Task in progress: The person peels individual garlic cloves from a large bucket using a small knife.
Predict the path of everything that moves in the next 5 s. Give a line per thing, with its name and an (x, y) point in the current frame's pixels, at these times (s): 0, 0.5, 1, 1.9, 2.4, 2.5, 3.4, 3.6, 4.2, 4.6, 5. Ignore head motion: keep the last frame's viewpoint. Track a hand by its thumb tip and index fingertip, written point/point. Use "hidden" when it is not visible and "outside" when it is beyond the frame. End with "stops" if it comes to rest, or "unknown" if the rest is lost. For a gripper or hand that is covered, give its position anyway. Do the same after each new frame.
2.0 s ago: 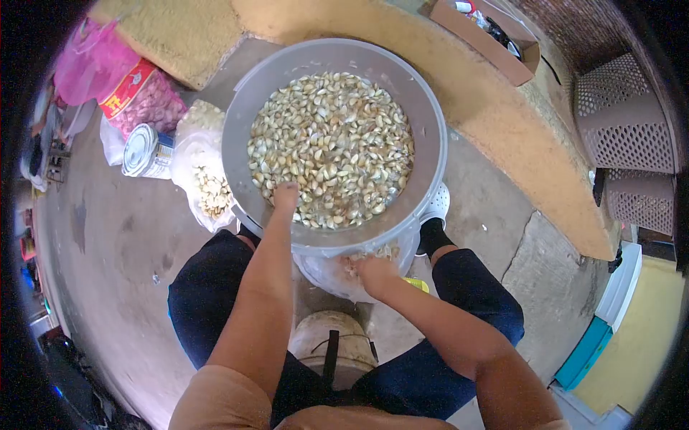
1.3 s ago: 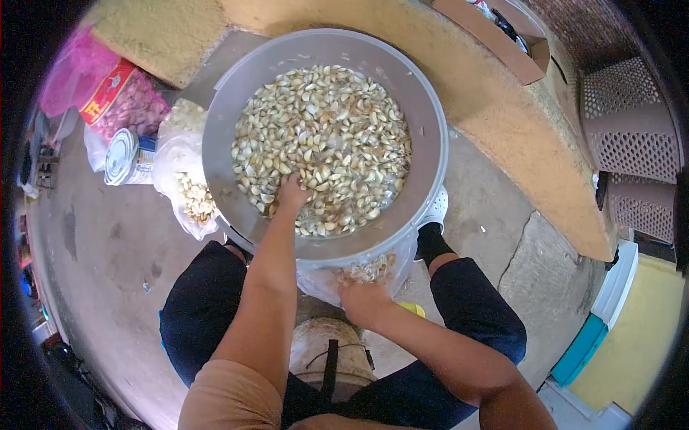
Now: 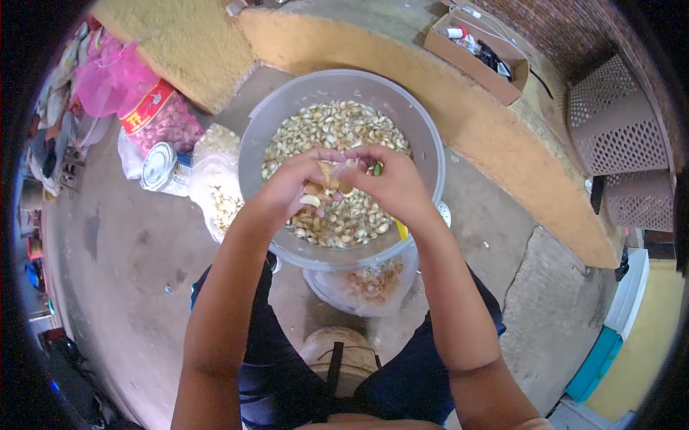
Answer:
small yellow-green knife: (390, 198) (368, 180) (388, 220) (381, 199) (434, 279) (437, 281) (397, 234) (391, 232) (345, 214) (340, 211) (354, 196)
handful of garlic cloves: (324, 185) (323, 193) (327, 189) (316, 189) (293, 161) (297, 159) (325, 184) (324, 183) (305, 180) (295, 179) (297, 180)
single garlic clove: hidden hidden (347, 183) (337, 182) (311, 146) (314, 144) (349, 169) (346, 166) (316, 138) (308, 133) (311, 135)
left hand: (322, 175)/(341, 159) (327, 181)/(345, 166) (319, 169)/(350, 157) (308, 168)/(336, 155) (280, 142)/(299, 133) (282, 139)/(303, 131) (325, 158)/(342, 153) (326, 161)/(341, 152) (296, 139)/(314, 152) (293, 137)/(304, 154) (301, 137)/(308, 155)
right hand: (347, 175)/(351, 161) (344, 184)/(349, 177) (350, 158)/(354, 155) (355, 151)/(358, 148) (376, 282)/(382, 277) (380, 285)/(386, 281) (364, 183)/(365, 174) (349, 180)/(355, 175) (318, 147)/(316, 146) (309, 149)/(311, 142) (314, 155)/(327, 134)

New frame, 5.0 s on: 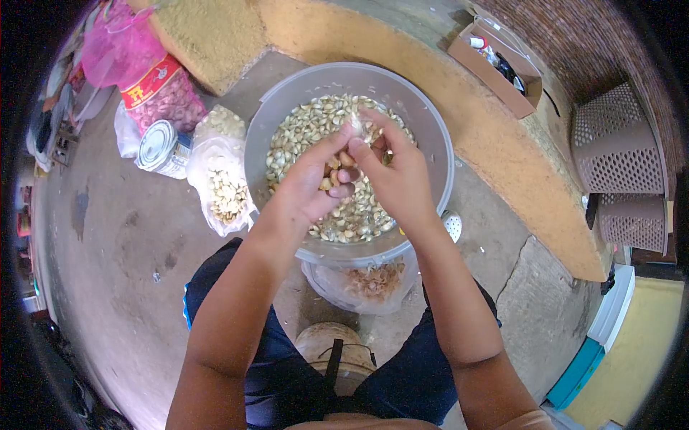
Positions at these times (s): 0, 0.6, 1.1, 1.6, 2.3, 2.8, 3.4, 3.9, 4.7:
small yellow-green knife: (394, 193) (411, 204) (407, 169) (394, 179) (392, 191) (398, 187) (391, 197) (385, 183) (393, 204)
handful of garlic cloves: (336, 171) (323, 164) (324, 169) (321, 178) (320, 181) (327, 157) (333, 154) (332, 148) (335, 154)
single garlic clove: (356, 125) (345, 117) (354, 139) (359, 164) (356, 173) (359, 146) (364, 139) stops
left hand: (346, 125)/(350, 146) (338, 123)/(341, 128) (348, 141)/(348, 141) (354, 164)/(351, 166) (354, 177)/(347, 178) (364, 150)/(353, 149) (370, 145)/(362, 145) (368, 145)/(368, 133) (363, 151)/(355, 136)
right hand: (359, 147)/(370, 126) (393, 152)/(401, 136) (396, 140)/(387, 132) (368, 169)/(369, 167) (360, 175)/(360, 189) (368, 148)/(376, 164) (378, 137)/(373, 165) (388, 125)/(373, 158) (368, 144)/(373, 164)

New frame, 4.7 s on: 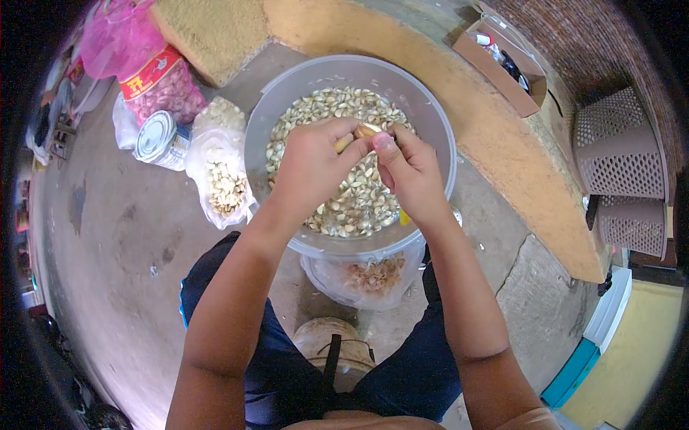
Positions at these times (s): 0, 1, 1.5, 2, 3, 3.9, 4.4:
small yellow-green knife: (401, 199) (399, 186) (407, 174) (406, 171) (404, 172) (404, 175) (401, 176)
handful of garlic cloves: (341, 145) (340, 141) (335, 151) (339, 140) (334, 138) (327, 147) (320, 164)
single garlic clove: (367, 132) (366, 129) (366, 125) (365, 127) (364, 128) (357, 129) (350, 137)
left hand: (370, 143)/(363, 128) (364, 134)/(360, 124) (360, 124)/(363, 130) (364, 133)/(356, 128) (355, 132)/(348, 125) (356, 130)/(356, 135) (351, 133)/(353, 144)
right hand: (376, 136)/(380, 157) (371, 129)/(376, 148) (378, 134)/(378, 142) (375, 138)/(384, 145) (376, 139)/(381, 144) (379, 135)/(372, 135) (374, 135)/(372, 138)

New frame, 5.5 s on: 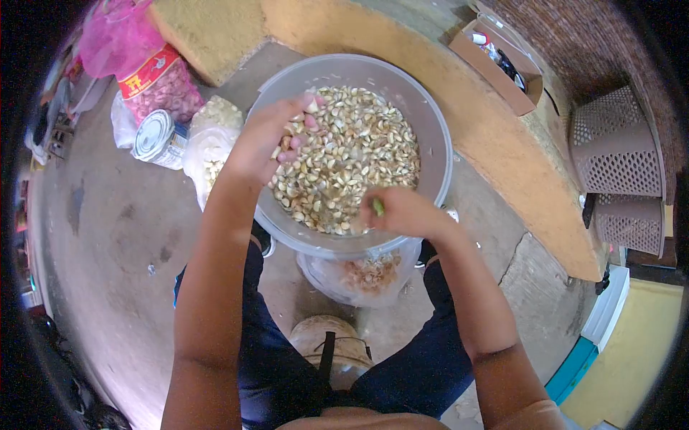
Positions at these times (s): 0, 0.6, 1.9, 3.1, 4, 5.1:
small yellow-green knife: (381, 209) (393, 241) (396, 165) (450, 155) (427, 163) (404, 180)
handful of garlic cloves: (285, 143) hidden (346, 149) hidden hidden (323, 153)
single garlic clove: hidden hidden (369, 135) (425, 118) (391, 131) (368, 131)
left hand: (305, 96)/(319, 107) (187, 131)/(178, 140) (364, 124)/(365, 123) (422, 108)/(414, 119) (388, 128)/(387, 123) (357, 122)/(364, 125)
right hand: (370, 221)/(367, 208) (371, 249)/(370, 236) (380, 126)/(376, 130) (430, 122)/(424, 117) (393, 134)/(390, 134) (381, 130)/(379, 150)

